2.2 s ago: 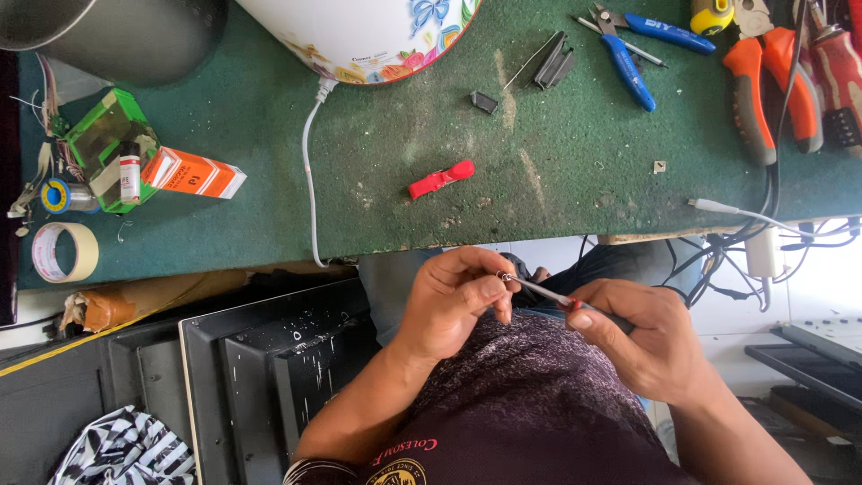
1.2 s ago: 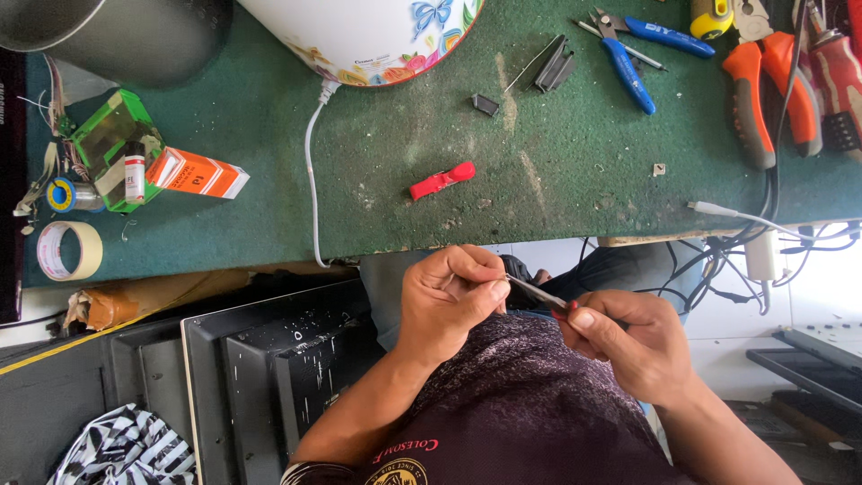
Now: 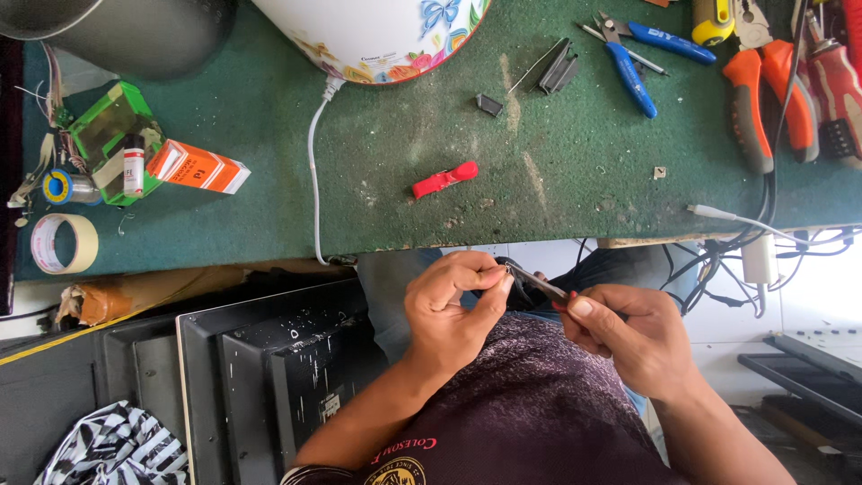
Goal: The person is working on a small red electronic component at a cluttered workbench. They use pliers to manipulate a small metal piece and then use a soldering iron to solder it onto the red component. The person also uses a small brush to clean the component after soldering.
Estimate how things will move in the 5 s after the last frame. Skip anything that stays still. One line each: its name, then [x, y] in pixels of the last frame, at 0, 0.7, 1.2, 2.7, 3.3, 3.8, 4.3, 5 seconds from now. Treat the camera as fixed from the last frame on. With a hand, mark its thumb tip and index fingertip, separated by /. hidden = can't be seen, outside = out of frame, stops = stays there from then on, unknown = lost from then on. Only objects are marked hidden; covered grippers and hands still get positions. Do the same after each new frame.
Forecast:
red-handled needle-nose pliers: [563, 296] [558, 302] [558, 318] [565, 316] [571, 319] [575, 320] [574, 314] [582, 301]
small metal spring piece: [508, 269] [501, 272] [488, 271] [504, 278] [510, 289] [507, 300] [508, 292] [514, 278]
left hand: [508, 279]/[497, 284] [500, 278]/[491, 286] [487, 278]/[482, 278] [507, 290]/[493, 274] [506, 298]/[505, 297] [502, 309]/[500, 312] [505, 299]/[503, 298] [510, 299]/[509, 262]
right hand: [574, 300]/[575, 340] [566, 303]/[567, 346] [574, 323]/[581, 362] [575, 321]/[572, 361] [584, 322]/[585, 361] [590, 335]/[593, 343] [589, 326]/[593, 347] [592, 306]/[597, 345]

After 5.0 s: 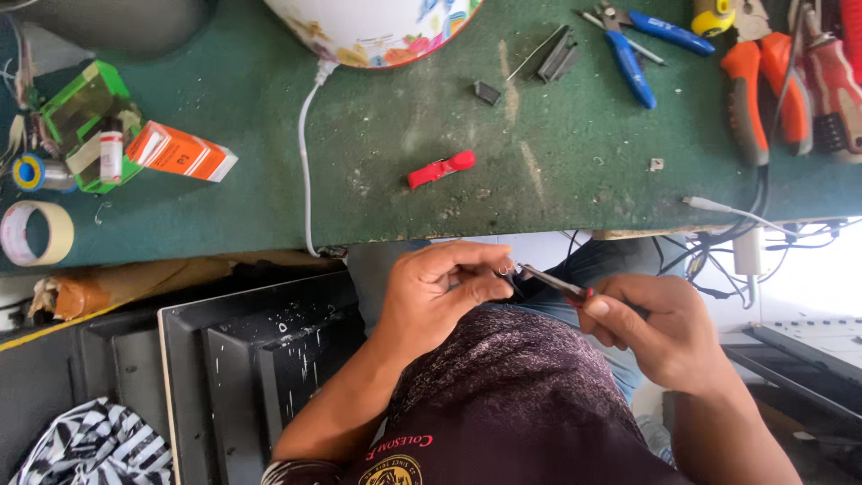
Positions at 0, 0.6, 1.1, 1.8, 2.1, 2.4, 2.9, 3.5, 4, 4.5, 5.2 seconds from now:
red-handled needle-nose pliers: [579, 292] [579, 296] [571, 309] [581, 279] [578, 282] [576, 283] [617, 136] stops
small metal spring piece: [513, 269] [518, 273] [507, 276] [525, 269] [521, 274] [518, 273] [513, 208] [482, 181] [479, 188] [479, 194] [549, 196]
small red stapler-like component: [442, 168] [442, 168] [442, 168] [442, 168] [442, 168] [442, 168] [442, 168] [442, 168] [442, 168] [442, 168] [487, 191]
left hand: [509, 291]/[508, 253] [511, 284]/[511, 270] [500, 284]/[501, 269] [521, 284]/[514, 269] [517, 289]/[510, 274] [512, 282]/[507, 271] [508, 221]/[502, 209] [474, 181]/[474, 172] [469, 183]/[467, 178] [451, 177]/[441, 141] [484, 204]/[486, 175]
right hand: [590, 297]/[593, 336] [589, 304]/[596, 341] [583, 321]/[588, 343] [570, 299]/[585, 292] [565, 302]/[585, 298] [562, 302]/[580, 300] [601, 152]/[636, 131] [524, 177]/[528, 175] [523, 184]/[523, 182] [516, 185]/[520, 184] [549, 205]/[546, 193]

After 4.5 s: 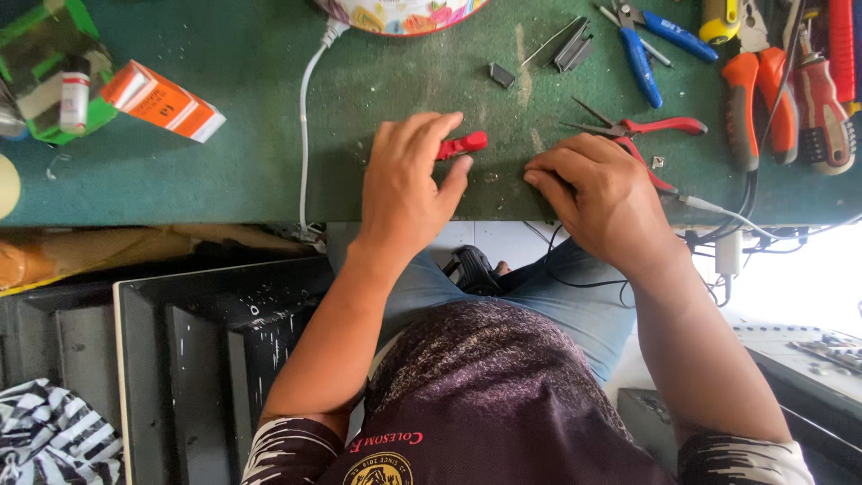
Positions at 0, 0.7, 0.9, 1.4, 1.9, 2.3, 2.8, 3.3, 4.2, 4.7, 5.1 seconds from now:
small metal spring piece: [490, 176] [569, 181] hidden hidden hidden hidden hidden outside hidden outside outside
small red stapler-like component: [459, 145] [515, 169] [544, 194] [562, 201] [568, 208] [644, 197] [794, 62] hidden hidden hidden hidden
left hand: [464, 156]/[459, 117] [511, 182]/[511, 153] [544, 199]/[543, 175] [552, 209]/[578, 178] [570, 231]/[592, 178] [635, 220]/[714, 163] unknown
right hand: [529, 170]/[533, 169] [571, 189]/[569, 177] [569, 201]/[564, 203] [557, 221]/[562, 212] [574, 224]/[575, 219] [635, 217]/[631, 197] [775, 91]/[753, 101] unknown

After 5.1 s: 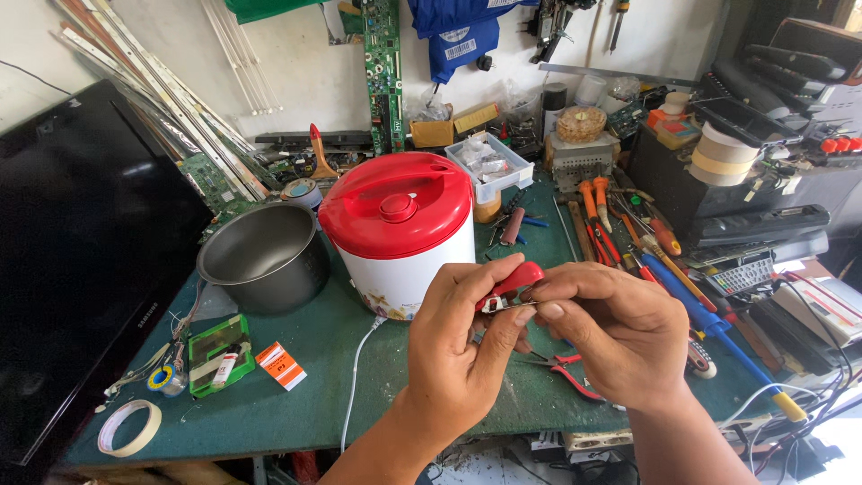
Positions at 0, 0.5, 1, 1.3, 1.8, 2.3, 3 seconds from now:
small red stapler-like component: [509, 286] [512, 290] [511, 292] [514, 292] [524, 325] [520, 333] [495, 310]
left hand: [519, 310]/[517, 258] [517, 311]/[516, 263] [517, 315]/[513, 265] [518, 313]/[517, 269] [516, 341]/[517, 300] [511, 346]/[514, 310] [499, 327]/[498, 288]
right hand: [547, 304]/[545, 298] [544, 311]/[541, 301] [545, 315]/[542, 304] [544, 317]/[544, 304] [546, 348]/[542, 304] [539, 346]/[538, 313] [521, 324]/[516, 288]

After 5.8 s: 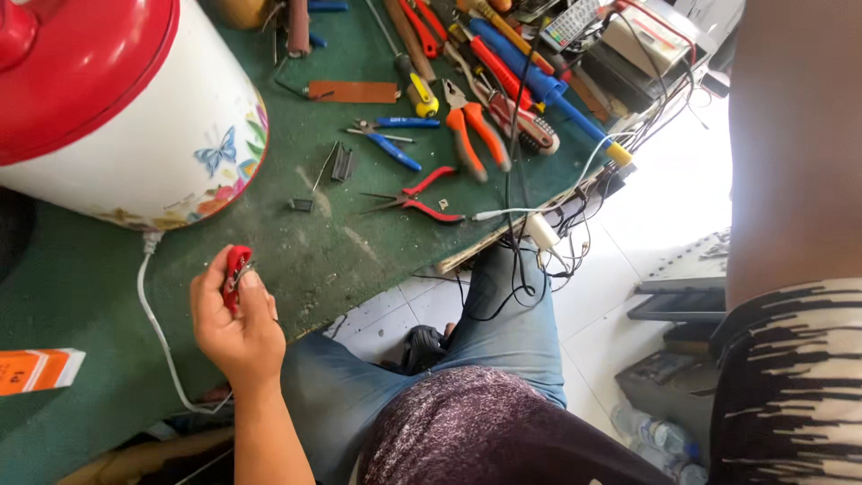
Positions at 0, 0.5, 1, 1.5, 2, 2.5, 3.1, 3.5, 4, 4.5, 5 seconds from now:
small red stapler-like component: [236, 275] [227, 286] [255, 287] [263, 282] [267, 283] stops
orange-handled soldering iron: hidden hidden hidden [417, 239] [406, 261] [402, 264] stops
left hand: [246, 276]/[231, 251] [241, 287]/[223, 262] [260, 294]/[262, 262] [270, 293]/[264, 265] [274, 296]/[266, 265] stops

